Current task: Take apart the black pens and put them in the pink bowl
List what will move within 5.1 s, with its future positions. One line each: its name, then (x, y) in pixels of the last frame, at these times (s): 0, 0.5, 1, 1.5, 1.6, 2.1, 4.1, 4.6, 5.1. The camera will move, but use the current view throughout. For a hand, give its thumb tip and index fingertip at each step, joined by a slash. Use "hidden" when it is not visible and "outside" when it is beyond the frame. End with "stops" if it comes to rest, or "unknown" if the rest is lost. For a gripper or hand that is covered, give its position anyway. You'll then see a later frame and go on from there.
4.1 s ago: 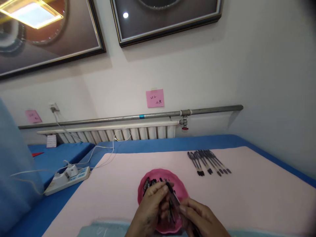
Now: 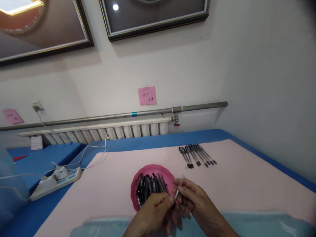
black pen with clear barrel: (179, 187) (180, 191) (168, 179) hidden hidden hidden hidden hidden hidden
black pen with clear barrel: (184, 157) (184, 157) (184, 157) (183, 155) (182, 155) (157, 176) (160, 195) (161, 199) (163, 197)
left hand: (177, 196)/(178, 212) (170, 197)/(172, 212) (147, 183)/(146, 187) (145, 182)/(146, 184) (145, 183)/(146, 184) (146, 170)/(149, 177) (151, 177)/(154, 176) (152, 176)/(151, 180) (153, 177)/(153, 181)
right hand: (177, 184)/(174, 182) (178, 183)/(174, 179) (170, 184)/(166, 177) (185, 162)/(184, 162) (182, 163)/(184, 162) (174, 185)/(173, 184) unknown

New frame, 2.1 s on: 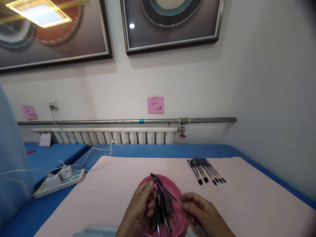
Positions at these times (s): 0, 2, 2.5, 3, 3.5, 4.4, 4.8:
black pen with clear barrel: (165, 188) (171, 209) (172, 213) (174, 211) (176, 219) (180, 223) (179, 217)
left hand: (153, 180)/(155, 188) (158, 188)/(161, 188) (159, 187)/(157, 192) (160, 188)/(160, 192) (161, 188)/(159, 193) (170, 196)/(170, 201) (166, 190)/(164, 196)

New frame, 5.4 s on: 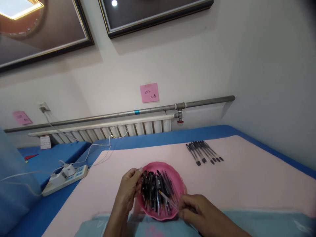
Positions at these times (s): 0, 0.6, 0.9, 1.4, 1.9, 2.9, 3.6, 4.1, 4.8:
black pen with clear barrel: (173, 205) (183, 192) (180, 183) (170, 205) (172, 191) (175, 191) (182, 186) (189, 183) (185, 179)
left hand: (143, 166)/(137, 176) (146, 168)/(142, 178) (158, 173)/(156, 182) (156, 171)/(155, 183) (146, 178)/(148, 178) (151, 178)/(153, 182) (165, 175)/(159, 185) (165, 176)/(163, 185) (182, 191)/(186, 203)
right hand: (184, 214)/(186, 219) (180, 186)/(184, 193) (178, 177)/(181, 185) (172, 206)/(174, 207) (173, 185)/(175, 187) (177, 189)/(176, 191) (179, 181)/(182, 185) (185, 177)/(188, 185) (183, 176)/(185, 183)

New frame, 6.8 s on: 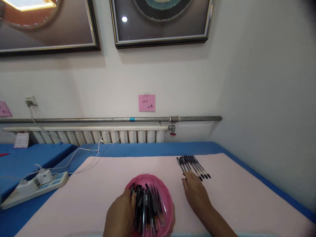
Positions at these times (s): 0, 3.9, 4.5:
black pen with clear barrel: (182, 169) (156, 217) (167, 217)
left hand: (134, 191)/(133, 196) (149, 189)/(150, 196) (133, 189)/(129, 196)
right hand: (184, 179)/(180, 177) (158, 232)/(162, 233) (161, 217)/(168, 222)

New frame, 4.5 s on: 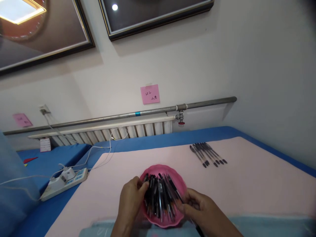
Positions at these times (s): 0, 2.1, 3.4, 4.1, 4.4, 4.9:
black pen with clear barrel: (183, 203) (187, 202) (193, 184) (190, 188) (190, 188) (174, 184)
left hand: (147, 179)/(144, 186) (147, 174)/(143, 185) (191, 203)/(186, 209) (186, 198)/(190, 216) (190, 204)/(185, 213) (155, 187)/(156, 192)
right hand: (177, 203)/(185, 207) (192, 208)/(191, 210) (188, 183)/(189, 191) (189, 185)/(186, 187) (190, 184)/(187, 186) (175, 188)/(171, 179)

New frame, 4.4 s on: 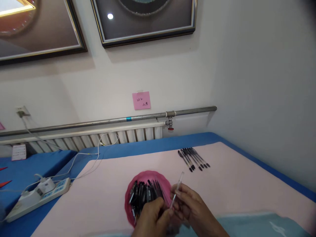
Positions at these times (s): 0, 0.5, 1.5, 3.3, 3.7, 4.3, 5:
black pen with clear barrel: (176, 192) (161, 189) hidden hidden hidden hidden hidden
black pen with clear barrel: (185, 161) (185, 161) (177, 164) (156, 209) (159, 208) (160, 212) (164, 212)
left hand: (175, 208)/(171, 219) (143, 194)/(144, 199) (141, 185)/(144, 186) (148, 184)/(151, 186) (148, 184)/(151, 186) (149, 185)/(153, 188) (142, 185)/(139, 180)
right hand: (175, 188)/(173, 190) (163, 193)/(159, 185) (184, 169)/(181, 169) unknown

